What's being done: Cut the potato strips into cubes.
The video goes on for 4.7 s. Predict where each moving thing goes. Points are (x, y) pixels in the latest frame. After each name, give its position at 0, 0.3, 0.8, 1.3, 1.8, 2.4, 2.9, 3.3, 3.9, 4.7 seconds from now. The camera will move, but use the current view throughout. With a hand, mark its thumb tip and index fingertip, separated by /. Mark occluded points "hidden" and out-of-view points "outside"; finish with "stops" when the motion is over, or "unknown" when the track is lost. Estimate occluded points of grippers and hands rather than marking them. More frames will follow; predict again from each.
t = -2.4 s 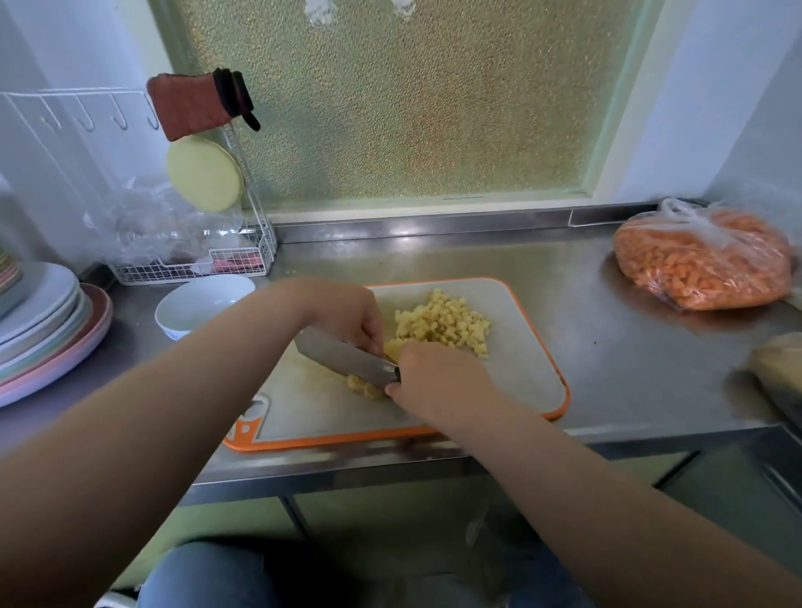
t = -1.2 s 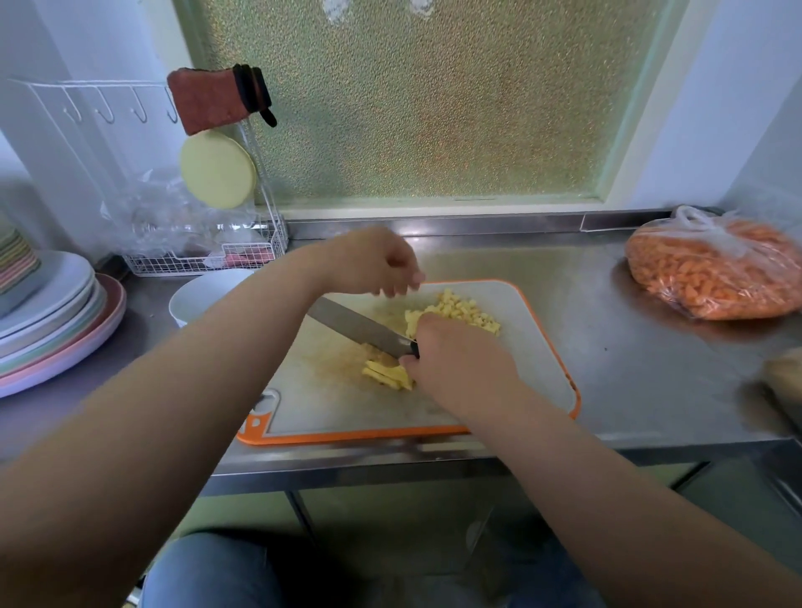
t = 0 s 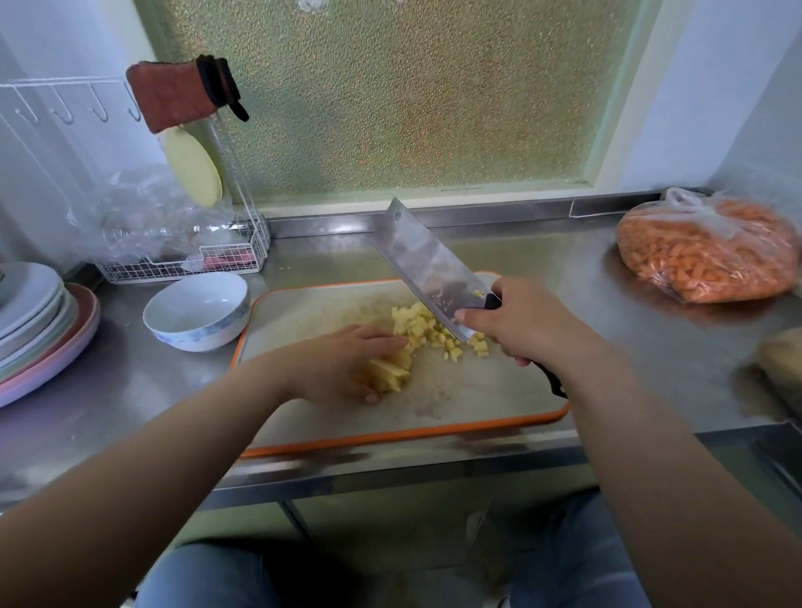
steel cleaver with black handle: (441, 278) (439, 277) (426, 285) (394, 327) (384, 332) (378, 331) (373, 327) (360, 333) (365, 331) (354, 338)
bunch of potato strips: (390, 369) (391, 371) (395, 369) (371, 348) (370, 356) (359, 361) (356, 368) (364, 369) (364, 374) (363, 380)
left hand: (377, 394)/(409, 335) (379, 397)/(412, 349) (380, 390)/(386, 353) (361, 358)/(346, 339) (383, 363)/(350, 329) (378, 373)/(348, 349) (367, 379)/(348, 361) (361, 364)/(351, 364) (364, 367)/(351, 365) (356, 374)/(352, 367)
right hand: (458, 312)/(484, 318) (457, 311)/(485, 318) (446, 320)/(473, 334) (411, 345)/(435, 358) (401, 356)/(421, 364) (395, 356)/(414, 363) (389, 351)/(412, 365) (396, 356)/(400, 362) (394, 358)/(406, 363) (396, 364)/(394, 370)

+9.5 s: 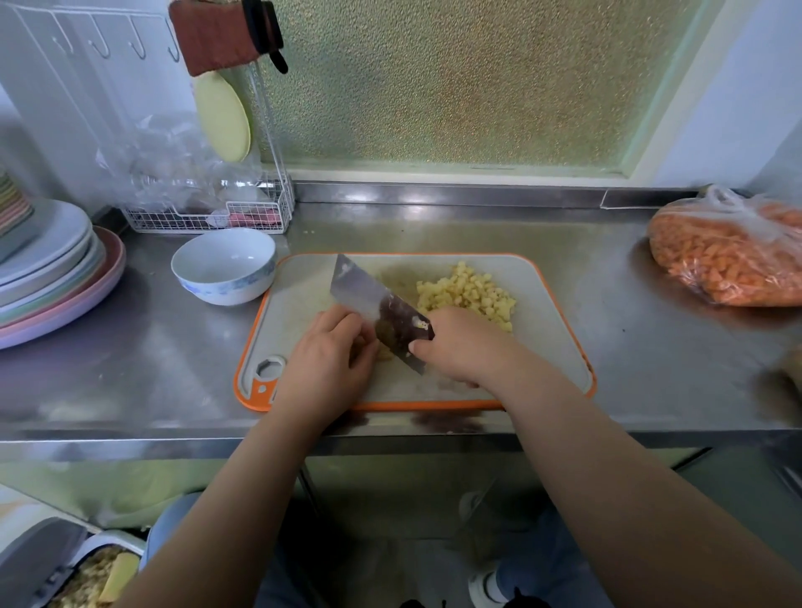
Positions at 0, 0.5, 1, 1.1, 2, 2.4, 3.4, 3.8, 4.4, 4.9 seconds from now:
steel cleaver with black handle: (383, 312) (368, 308) (362, 312) (361, 307) (357, 309) (358, 305) (347, 307) (340, 310) (361, 315) (410, 282)
bunch of potato strips: (382, 352) (381, 356) (376, 361) (375, 361) (371, 359) (366, 364) (363, 360) (357, 357) (356, 352) (392, 333)
left hand: (371, 343)/(366, 341) (368, 345)/(367, 342) (363, 348)/(367, 345) (363, 348)/(366, 346) (352, 351)/(353, 349) (352, 347)/(354, 350) (345, 346)/(348, 348) (345, 343)/(347, 348) (342, 337)/(345, 332) (388, 354)/(382, 327)
right hand: (413, 340)/(426, 350) (407, 333)/(416, 339) (399, 345)/(403, 346) (396, 343)/(405, 345) (396, 339)/(400, 341) (381, 337)/(396, 338) (383, 341)/(389, 345) (376, 342)/(383, 342) (390, 343)/(406, 348) (431, 317)/(441, 328)

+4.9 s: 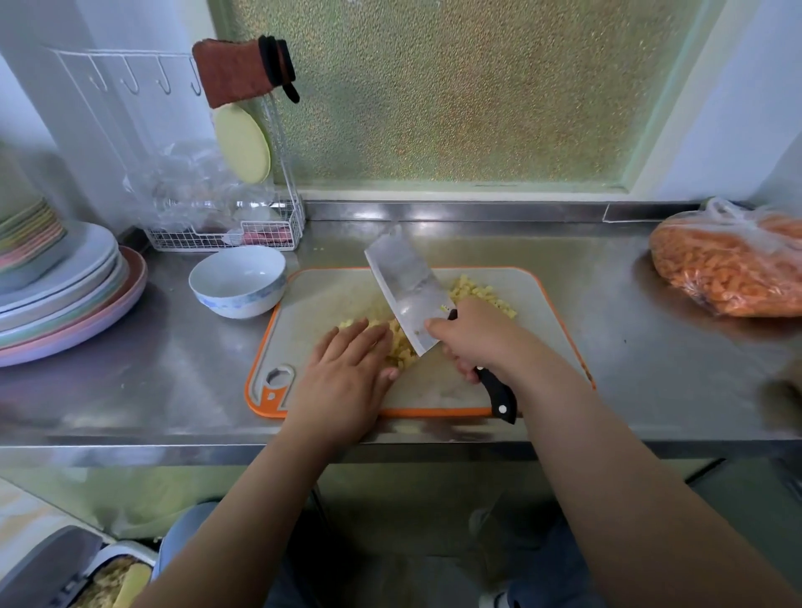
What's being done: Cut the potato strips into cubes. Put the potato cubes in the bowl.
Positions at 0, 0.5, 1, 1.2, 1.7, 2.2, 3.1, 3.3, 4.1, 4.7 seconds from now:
steel cleaver with black handle: (412, 295) (400, 307) (375, 331) (424, 316) (402, 292) (427, 282) (377, 296) (374, 295) (400, 276) (413, 269)
white bowl with blue pattern: (238, 281) (238, 281) (238, 281) (238, 281) (235, 276) (278, 270) (312, 273) stops
bunch of potato strips: (396, 343) (370, 348) hidden hidden hidden hidden hidden hidden hidden hidden
pile of potato cubes: (476, 297) (476, 297) (476, 297) (472, 300) (448, 325) stops
left hand: (392, 364)/(387, 338) (332, 320)/(334, 306) (305, 318)/(314, 307) (316, 320)/(322, 309) (252, 281)/(276, 297) (294, 303)/(320, 310) (350, 310)/(403, 260) (343, 306)/(388, 259) (359, 301)/(319, 248) (359, 289)/(324, 250)
right hand: (433, 328)/(443, 339) (432, 347)/(431, 353) (409, 359)/(407, 376) (455, 341)/(454, 357) (431, 325)/(433, 333) (449, 310)/(459, 328) (375, 300)/(401, 270) (378, 299)/(403, 271) (430, 289)/(457, 266) (447, 287)/(472, 267)

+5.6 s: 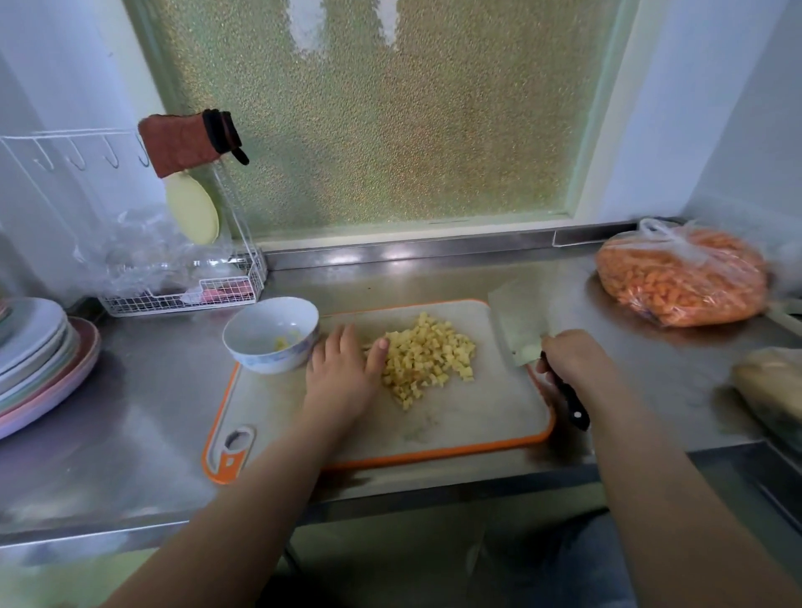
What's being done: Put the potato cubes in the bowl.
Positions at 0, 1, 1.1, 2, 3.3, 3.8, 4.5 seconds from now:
steel cleaver with black handle: (523, 328) (439, 346) (423, 348) (316, 342) (321, 312) (309, 270) (416, 301)
pile of potato cubes: (424, 356) (416, 338) (406, 338) (402, 367) stops
left hand: (386, 340)/(354, 327) (386, 324)/(388, 300) (401, 325)/(397, 291) (327, 315)/(326, 311) (266, 335)/(280, 308) (281, 330)/(290, 289) (329, 300)/(339, 269)
right hand: (550, 337)/(542, 369) (460, 342)/(460, 361) (436, 338)/(435, 356) (331, 319)/(331, 340) (356, 301)/(361, 324) (336, 272)/(337, 297) (451, 313)/(442, 314)

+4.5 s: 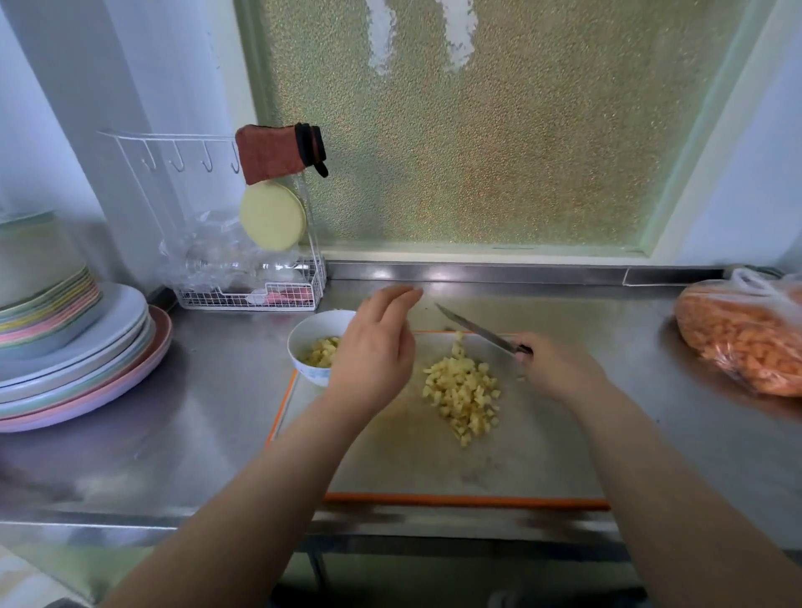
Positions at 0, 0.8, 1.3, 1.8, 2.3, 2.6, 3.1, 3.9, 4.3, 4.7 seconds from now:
steel cleaver with black handle: (481, 331) (527, 351) (517, 377) (492, 391) (474, 355) (413, 342) (384, 339) (360, 295) (407, 308) (488, 358)
pile of potato cubes: (461, 391) (461, 391) (471, 399) (467, 390) (447, 404) stops
left hand: (400, 324)/(413, 292) (438, 326)/(434, 330) (454, 346)/(450, 344) (440, 339)/(448, 338) (480, 355)/(466, 327) (415, 336)/(407, 320) (359, 315)/(351, 322) (359, 355)/(389, 301) (326, 335)/(333, 301) (407, 338)/(422, 309)
right hand: (519, 349)/(508, 349) (565, 369)/(553, 375) (555, 376)/(541, 383) (526, 388)/(512, 382) (485, 349)/(469, 340) (430, 332)/(414, 319) (406, 330)/(393, 318) (415, 322)/(400, 333) (464, 322)/(453, 312) (525, 382)/(513, 366)

